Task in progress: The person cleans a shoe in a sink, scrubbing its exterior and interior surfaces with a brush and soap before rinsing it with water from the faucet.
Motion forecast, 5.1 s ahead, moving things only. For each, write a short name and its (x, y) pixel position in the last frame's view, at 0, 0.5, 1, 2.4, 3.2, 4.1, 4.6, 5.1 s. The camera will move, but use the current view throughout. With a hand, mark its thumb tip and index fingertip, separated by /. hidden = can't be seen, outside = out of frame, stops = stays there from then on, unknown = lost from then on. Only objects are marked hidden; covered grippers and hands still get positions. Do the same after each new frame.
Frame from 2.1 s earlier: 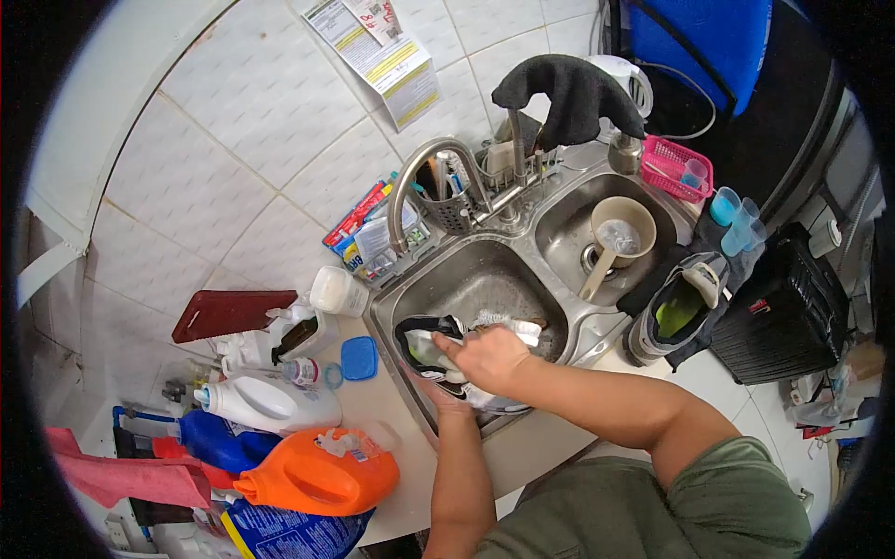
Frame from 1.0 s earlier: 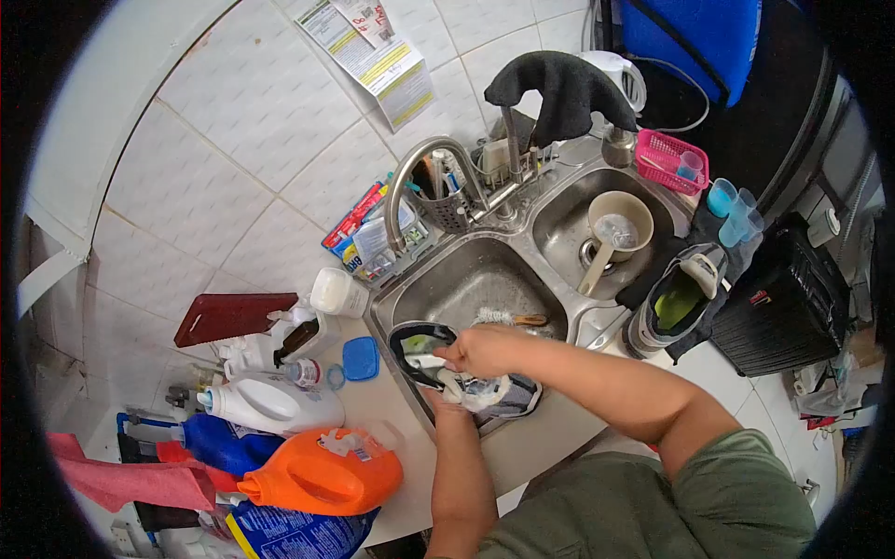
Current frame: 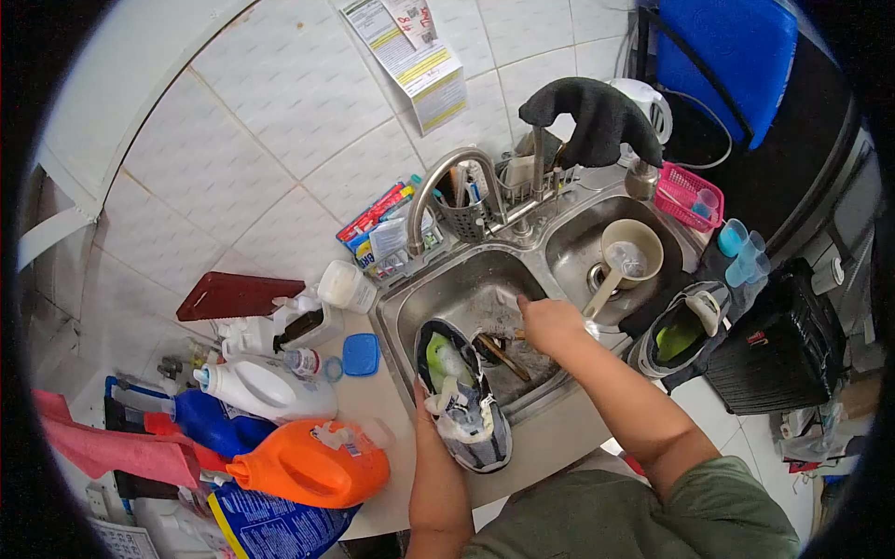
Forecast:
gray, black and white sneaker: (463, 395) (448, 409) (463, 411) (436, 334) (428, 336) (423, 334) (428, 334) (436, 332)
white scrub brush: (512, 303) (491, 319) stops
wooden brush with dark bristles: (502, 356) (490, 347) (491, 311) (492, 351) (485, 377) (453, 354) (477, 363) (483, 370)
left hand: (414, 368)/(443, 357) (409, 382)/(441, 366) (426, 370)/(446, 363) (429, 359)/(448, 337) (419, 364)/(435, 342) (418, 361)/(425, 344) (418, 360)/(432, 344) (424, 357)/(431, 344)
right hand: (528, 321)/(523, 312) (501, 359)/(507, 354) (496, 332)/(503, 315) (497, 375)/(485, 358) (502, 386)/(483, 373) (468, 372)/(467, 370) (503, 359)/(478, 352) (497, 374)/(494, 371)

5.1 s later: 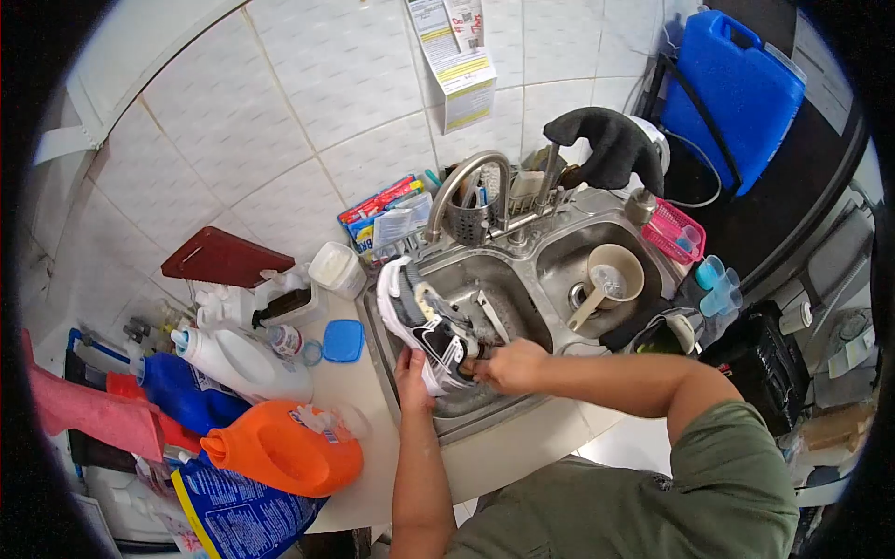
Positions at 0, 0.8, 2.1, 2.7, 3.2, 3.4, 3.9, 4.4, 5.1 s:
gray, black and white sneaker: (427, 326) (428, 327) (414, 327) (417, 327) (398, 331) (424, 332) (401, 323) (386, 320) (387, 324)
wooden brush with dark bristles: (471, 368) (472, 376) (466, 351) (470, 361) (443, 371) (469, 375) (454, 365) (447, 347) (437, 324)
left hand: (413, 349)/(418, 338) (410, 355)/(418, 339) (404, 354)/(418, 333) (411, 354)/(421, 340) (393, 360)/(408, 337) (406, 362)/(416, 342) (395, 356)/(398, 335) (381, 349)/(397, 319) (378, 351)/(393, 321)
right hand: (486, 371)/(482, 369) (481, 380)/(477, 375) (488, 360)/(479, 349) (496, 373)/(486, 367) (466, 378)/(466, 384) (492, 374)/(480, 367) (455, 370)/(460, 378) (475, 358)/(450, 347) (469, 341)/(433, 327)

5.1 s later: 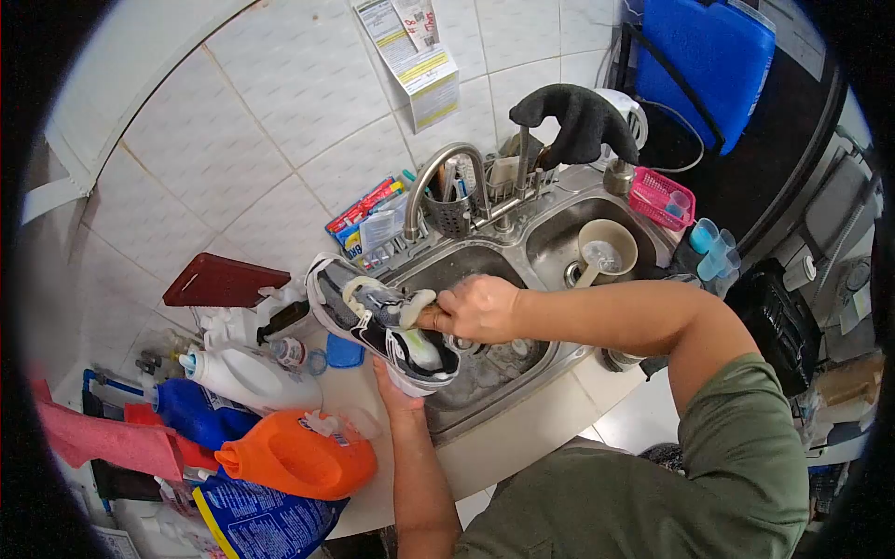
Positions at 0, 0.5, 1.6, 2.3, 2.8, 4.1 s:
gray, black and white sneaker: (380, 324) (374, 321) (437, 357) (450, 324) (447, 327) (454, 314)
wooden brush with dark bristles: (427, 319) (434, 354) (498, 351) hidden hidden hidden
left hand: (373, 351)/(387, 321) (372, 353)/(386, 327) (417, 374)/(451, 351) (432, 328)/(459, 319) (428, 342)/(449, 328) (425, 279)/(434, 289)
right hand: (460, 331)/(423, 322) (449, 359)/(428, 345) (462, 219)/(469, 212) (391, 253)/(389, 260) (439, 290)/(446, 283) (459, 281)/(465, 282)

